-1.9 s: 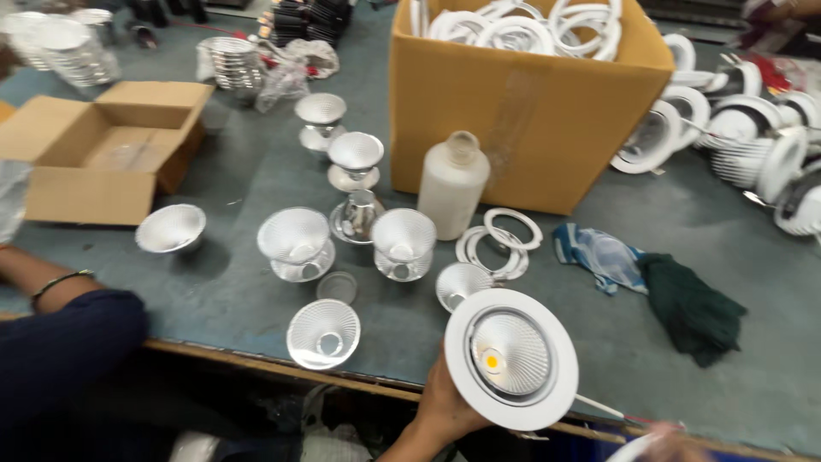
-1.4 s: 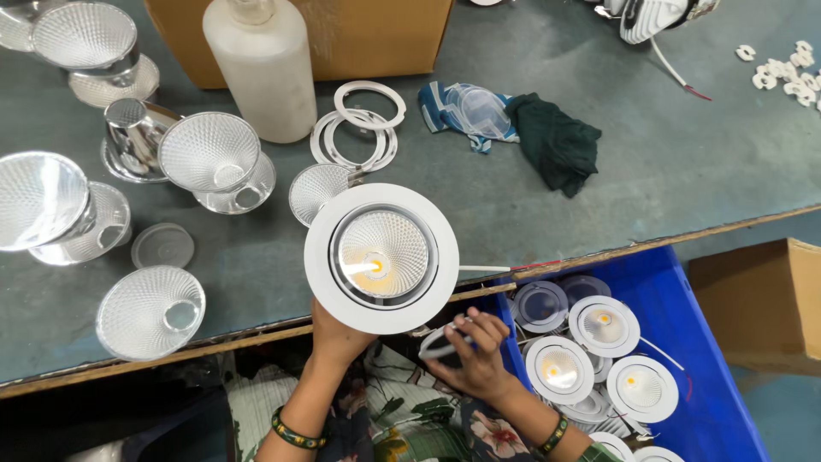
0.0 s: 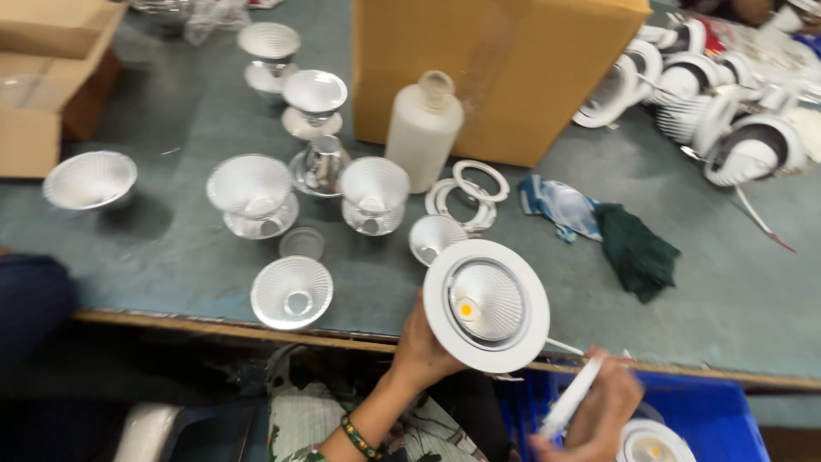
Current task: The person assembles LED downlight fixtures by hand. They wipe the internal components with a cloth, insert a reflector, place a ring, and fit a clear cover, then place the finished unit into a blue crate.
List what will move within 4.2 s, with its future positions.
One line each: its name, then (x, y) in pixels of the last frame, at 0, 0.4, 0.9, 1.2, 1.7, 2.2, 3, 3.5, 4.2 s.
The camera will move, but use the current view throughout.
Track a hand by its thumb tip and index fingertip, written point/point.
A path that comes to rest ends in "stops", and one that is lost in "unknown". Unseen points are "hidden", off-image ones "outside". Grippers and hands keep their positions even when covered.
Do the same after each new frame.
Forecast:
white round LED downlight fixture: (486, 305) (474, 309) (475, 308) (478, 310) (480, 309) (485, 275) (477, 296) (489, 292) (474, 318)
white plastic retaining ring: (572, 397) (539, 290) (494, 297) (488, 297) (487, 299) (495, 276) (482, 299) (491, 293) (476, 314)
left hand: (487, 353)/(445, 279) (478, 351)/(440, 285) (488, 353)/(441, 283) (487, 351)/(445, 284) (491, 349)/(448, 275) (468, 303)/(448, 267) (465, 309)/(444, 269) (471, 321)/(443, 271) (471, 355)/(435, 295)
right hand: (524, 430)/(607, 355) (579, 309)/(507, 252) (479, 346)/(473, 262) (463, 335)/(478, 255) (472, 331)/(487, 258) (486, 294)/(495, 241) (480, 287)/(471, 257) (495, 303)/(513, 220) (574, 369)/(639, 227)

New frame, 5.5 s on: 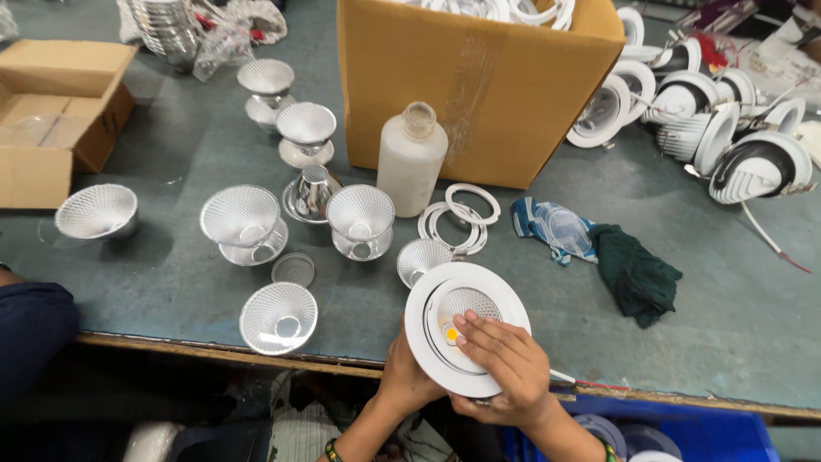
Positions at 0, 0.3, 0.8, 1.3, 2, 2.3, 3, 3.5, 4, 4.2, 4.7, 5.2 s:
white round LED downlight fixture: (467, 329) (464, 328) (465, 337) (467, 333) (468, 340) (475, 342) (475, 336) (471, 342) (466, 347) (467, 345) (463, 338) (471, 348)
white plastic retaining ring: (470, 325) (469, 326) (469, 334) (471, 328) (476, 333) (480, 331) (478, 336) (473, 343) stops
left hand: (468, 371)/(428, 308) (468, 369)/(429, 305) (465, 374)/(432, 316) (468, 378)/(428, 315) (473, 380)/(432, 306) (476, 374)/(436, 304) (478, 362)/(440, 296) (466, 363)/(429, 302) (467, 378)/(433, 315) (466, 374)/(432, 315) (460, 379)/(431, 320) (468, 378)/(430, 312)
right hand: (453, 379)/(463, 339) (445, 401)/(467, 317) (447, 405)/(462, 319) (506, 372)/(520, 243) (438, 374)/(447, 292) (438, 357)/(455, 291) (515, 367)/(546, 306) (547, 399)/(588, 363) (473, 381)/(484, 349) (450, 391)/(457, 360) (491, 338)/(481, 303) (467, 336)/(452, 302)

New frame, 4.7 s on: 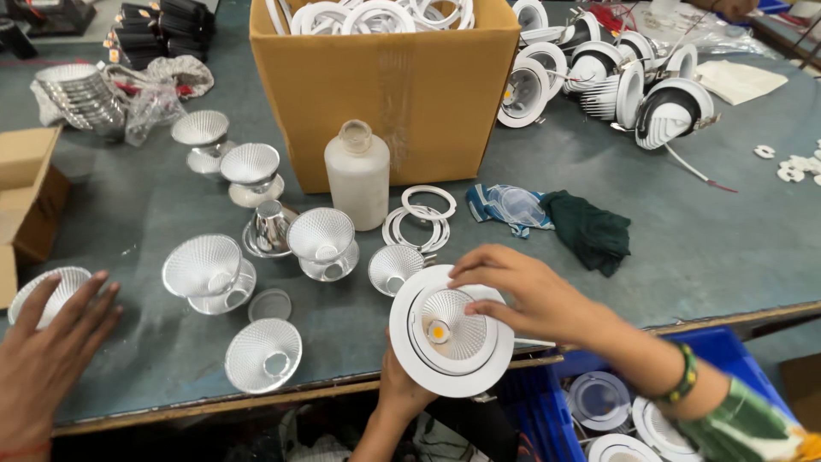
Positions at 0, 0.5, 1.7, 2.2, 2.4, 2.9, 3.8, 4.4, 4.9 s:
white round LED downlight fixture: (452, 330) (461, 337) (466, 331) (455, 331) (455, 331) (463, 326) (460, 327) (460, 345) (448, 352)
white plastic retaining ring: (454, 323) (458, 330) (482, 314) (490, 306) (514, 293) (530, 284) stops
left hand: (458, 369)/(417, 321) (464, 366)/(413, 313) (470, 367)/(421, 307) (460, 366)/(418, 315) (459, 367)/(419, 316) (466, 362)/(418, 308) (471, 361)/(417, 301) (460, 379)/(418, 326) (447, 390)/(421, 346)
right hand: (470, 319)/(453, 289) (451, 325)/(429, 296) (480, 303)/(469, 295) (465, 272)/(461, 287) (493, 252)/(482, 266) (520, 254)/(523, 241) (461, 364)/(453, 299) (528, 324)/(516, 319) (540, 315)/(550, 287)

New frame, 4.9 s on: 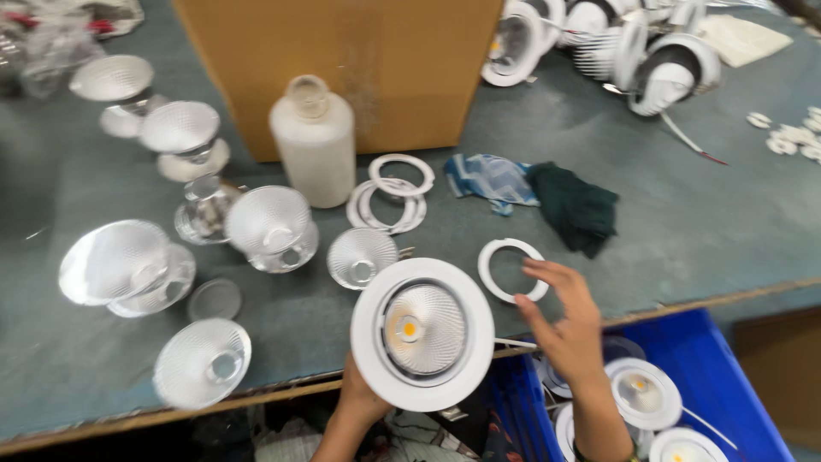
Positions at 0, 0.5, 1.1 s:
left hand: (420, 373)/(394, 327) (405, 367)/(390, 338) (431, 359)/(392, 308)
right hand: (520, 300)/(532, 271) (473, 287)/(524, 240) (530, 275)/(545, 245)

